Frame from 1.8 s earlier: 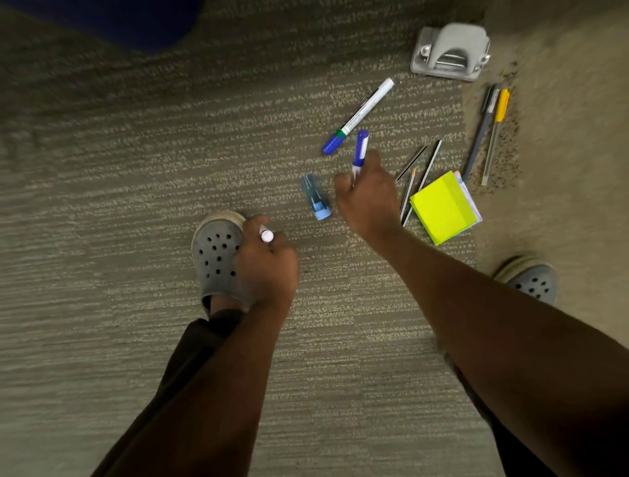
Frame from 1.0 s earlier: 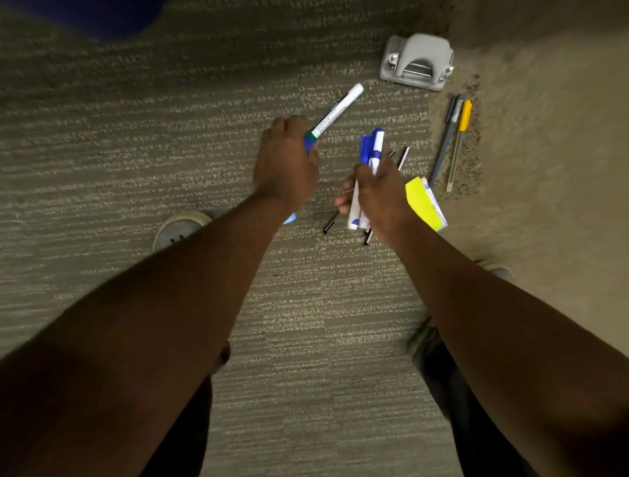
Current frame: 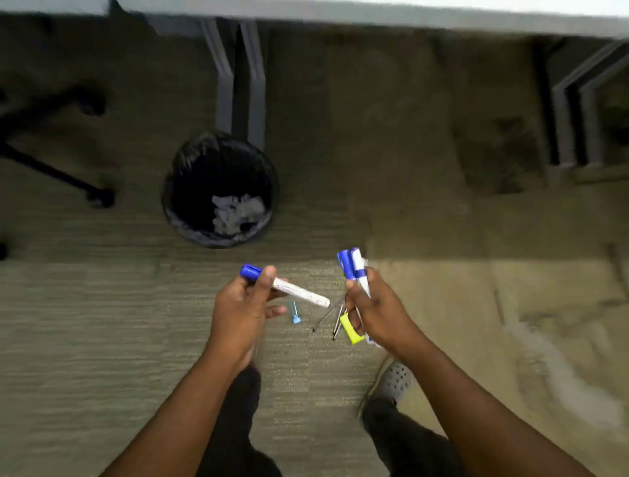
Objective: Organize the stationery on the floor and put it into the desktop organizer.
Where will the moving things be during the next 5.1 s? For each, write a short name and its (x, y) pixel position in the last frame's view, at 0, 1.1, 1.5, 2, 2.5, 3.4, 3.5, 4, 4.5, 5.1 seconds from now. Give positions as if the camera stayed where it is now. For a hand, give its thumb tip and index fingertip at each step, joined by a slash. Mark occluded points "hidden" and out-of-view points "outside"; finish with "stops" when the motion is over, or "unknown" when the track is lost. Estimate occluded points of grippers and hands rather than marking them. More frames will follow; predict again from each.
white marker with blue cap: (351, 280) outside outside outside outside outside outside outside stops
white marker with blue and white cap: (365, 288) outside outside outside outside outside outside outside stops
blue-capped marker with green band: (285, 286) outside outside outside outside outside outside outside stops
left hand: (272, 268)/(276, 278) outside outside outside outside outside outside outside outside outside
right hand: (349, 280)/(349, 288) outside outside outside outside outside outside outside outside outside

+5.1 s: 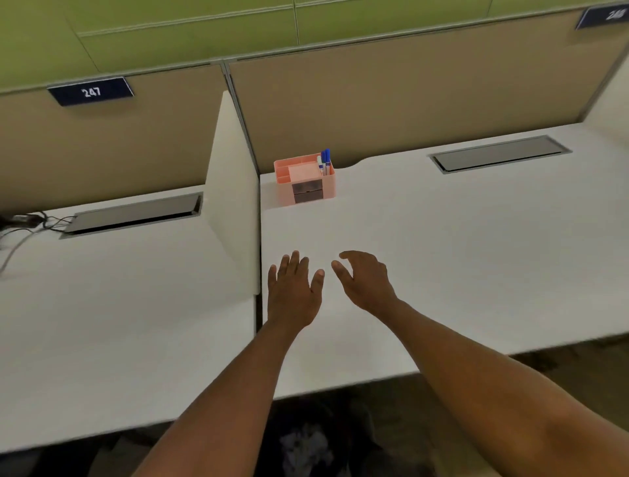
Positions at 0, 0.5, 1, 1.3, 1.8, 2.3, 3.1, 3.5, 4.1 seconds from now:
left hand: (317, 271)/(304, 257) (356, 446)/(338, 401) outside outside outside outside outside outside outside
right hand: (336, 262)/(341, 257) (412, 444)/(418, 413) outside outside outside outside outside outside outside

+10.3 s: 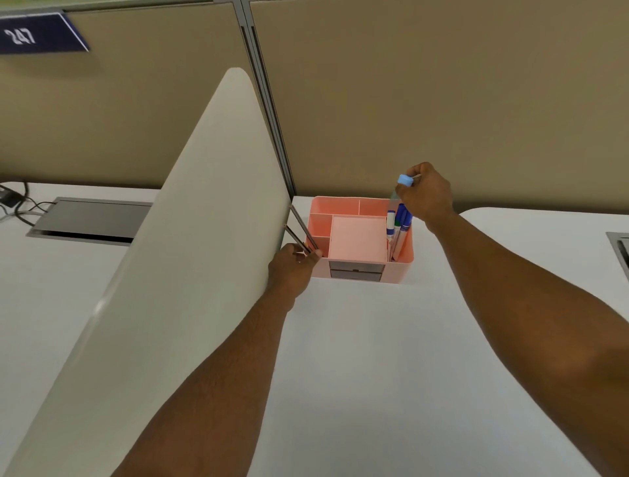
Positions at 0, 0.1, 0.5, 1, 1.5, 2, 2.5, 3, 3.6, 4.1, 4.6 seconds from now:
left hand: (320, 249)/(309, 253) (320, 249)/(308, 253) (320, 248)/(308, 250) (316, 298)/(305, 294) outside outside outside outside outside outside outside
right hand: (399, 183)/(409, 177) (398, 188)/(409, 183) (413, 185)/(419, 200) (425, 289)/(427, 303) outside outside unknown

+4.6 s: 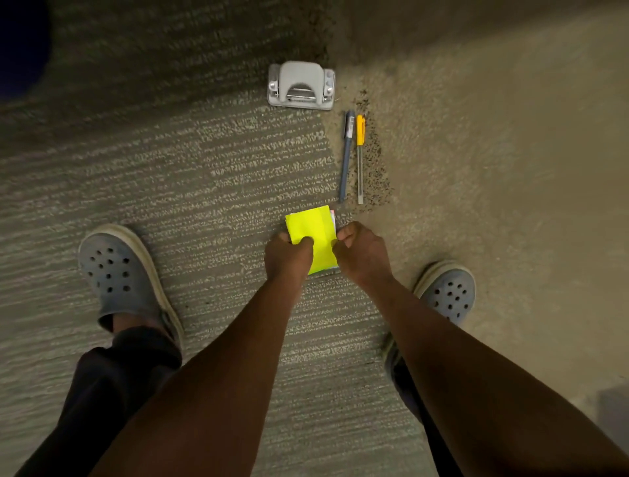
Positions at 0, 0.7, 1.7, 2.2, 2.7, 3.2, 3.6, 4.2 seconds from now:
yellow sticky note pad: (313, 239) (279, 213) (112, 231) hidden hidden hidden hidden hidden
pair of grey and yellow pens: (354, 157) (346, 147) (297, 141) hidden hidden hidden hidden hidden
grey hole punch: (301, 86) (301, 86) (265, 172) hidden hidden hidden hidden hidden
left hand: (309, 238)/(304, 243) (271, 208)/(265, 200) (117, 231)/(127, 229) unknown
right hand: (339, 241)/(341, 238) (349, 156)/(371, 144) (274, 153)/(286, 168) unknown

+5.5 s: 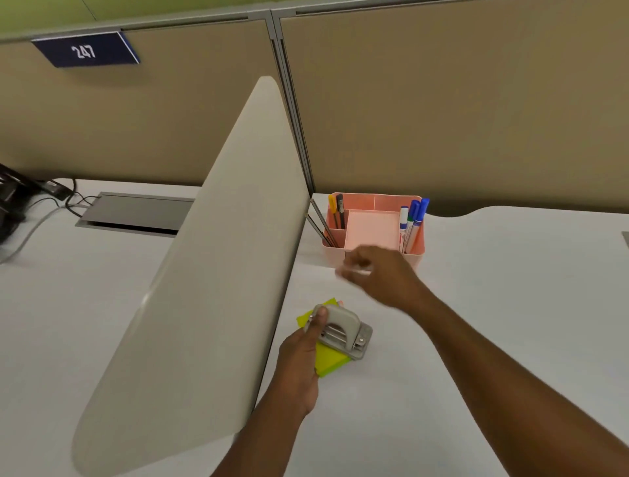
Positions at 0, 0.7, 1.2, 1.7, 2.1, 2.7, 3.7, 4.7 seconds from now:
yellow sticky note pad: (324, 342) (330, 329) (329, 342) (334, 339) (341, 320) (357, 329) (372, 238) (350, 186)
grey hole punch: (341, 331) (370, 235) (367, 231) (373, 227) (366, 221) stops
left hand: (327, 312)/(337, 311) (328, 315)/(331, 318) (330, 332)/(324, 328) (336, 327)/(329, 324) (335, 325)/(311, 290) (344, 337)/(355, 326) (347, 255)/(344, 233) (354, 280)/(347, 249)
right hand: (338, 270)/(346, 266) (368, 236)/(369, 231) (375, 229)/(382, 225) (373, 224)/(381, 223) (360, 287)/(351, 291) (371, 337)/(361, 322) (390, 238)/(377, 217) (368, 179)/(356, 168)

